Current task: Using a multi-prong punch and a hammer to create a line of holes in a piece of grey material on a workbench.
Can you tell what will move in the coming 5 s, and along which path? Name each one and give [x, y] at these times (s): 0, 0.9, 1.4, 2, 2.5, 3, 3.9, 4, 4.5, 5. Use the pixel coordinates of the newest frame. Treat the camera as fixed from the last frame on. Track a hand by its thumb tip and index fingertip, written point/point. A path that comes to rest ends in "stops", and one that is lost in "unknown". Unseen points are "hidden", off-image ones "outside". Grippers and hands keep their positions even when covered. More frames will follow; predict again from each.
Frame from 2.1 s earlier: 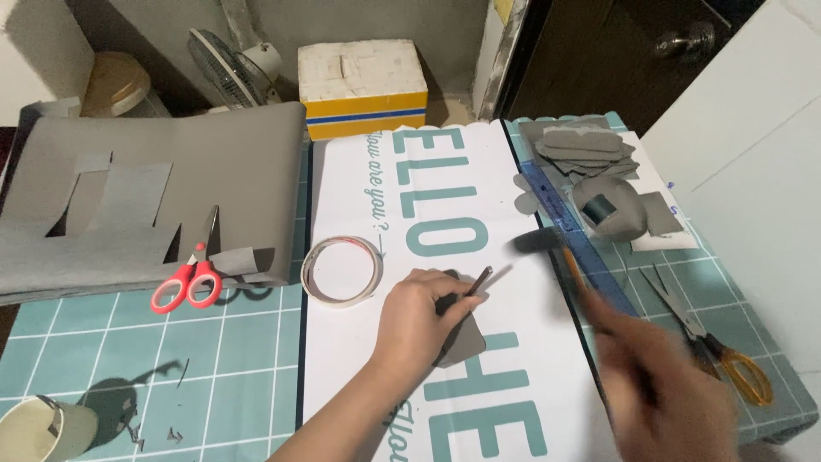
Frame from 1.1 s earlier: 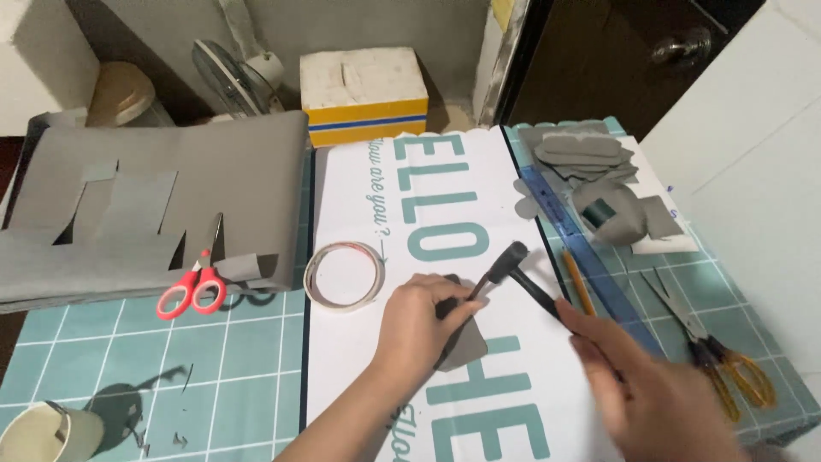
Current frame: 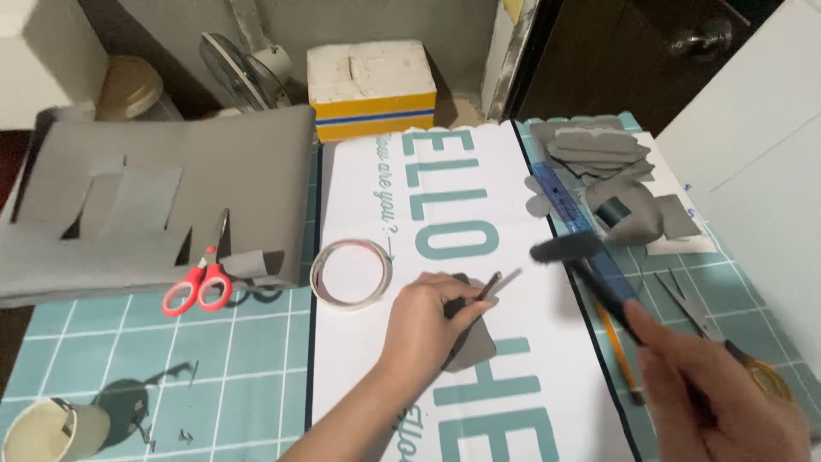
small black hammer: [608, 300] [550, 303] [727, 331] [580, 277] [515, 315] [483, 284] stops
metal multi-prong punch: [486, 290] [483, 291] [484, 288] [486, 288] [507, 312] [530, 273] [534, 282] [540, 277] [555, 271] [522, 285]
small rounded grey material piece: [471, 339] [471, 339] [471, 339] [471, 339] [480, 351] [458, 277] [463, 284] [466, 285] [464, 284] [452, 297]
left hand: [492, 309]/[485, 294] [490, 306]/[483, 291] [488, 303]/[482, 289] [491, 308]/[484, 292] [501, 316]/[496, 303] [469, 276]/[483, 282] [468, 278]/[483, 286] [470, 277]/[487, 283] [466, 277]/[478, 280] [453, 306]/[425, 242]
right hand: [645, 353]/[627, 319] [602, 359]/[583, 318] [681, 351]/[661, 372] [603, 334]/[595, 294] [502, 327]/[520, 286] [545, 273]/[534, 283] [534, 279]/[529, 278] [551, 270]/[540, 271] [572, 261]/[557, 262] [526, 274]/[521, 277]

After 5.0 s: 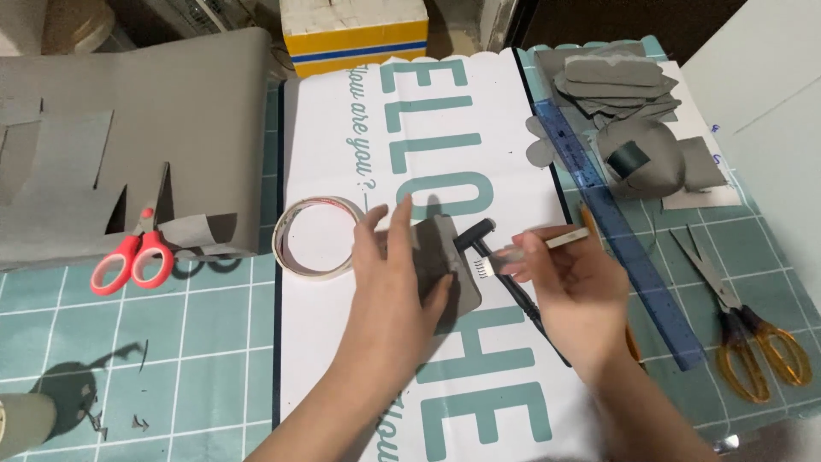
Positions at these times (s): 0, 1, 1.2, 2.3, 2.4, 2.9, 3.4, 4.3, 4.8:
metal multi-prong punch: [523, 253] [495, 263] [493, 264] [492, 265] [493, 265] [488, 268] [499, 269] [478, 278] [458, 254]
small rounded grey material piece: [440, 267] [440, 287] stops
left hand: [441, 277]/[408, 202] [440, 331]/[430, 261] [442, 331]/[431, 262] [442, 330]/[432, 261] [441, 331]/[432, 262] [441, 332]/[432, 262] [443, 331]/[433, 261] [475, 302]/[469, 284] [474, 283]/[458, 264]
right hand: [530, 239]/[523, 243] [497, 248]/[495, 256] [494, 249]/[494, 256] [493, 248]/[492, 254] [493, 248]/[492, 255] [487, 257]/[490, 258] [481, 261]/[486, 267] [504, 332]/[542, 244] unknown

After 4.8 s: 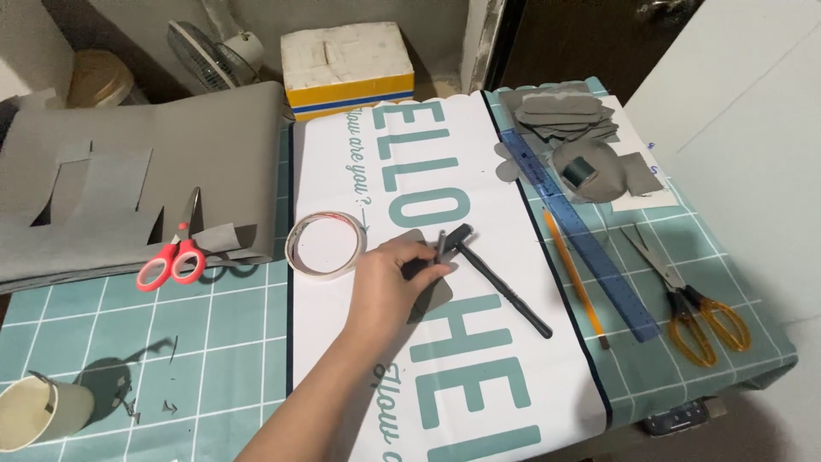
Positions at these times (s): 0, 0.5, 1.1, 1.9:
left hand: [454, 271]/[440, 257] [451, 266]/[435, 253] [454, 253]/[445, 246] [450, 262]/[442, 245]

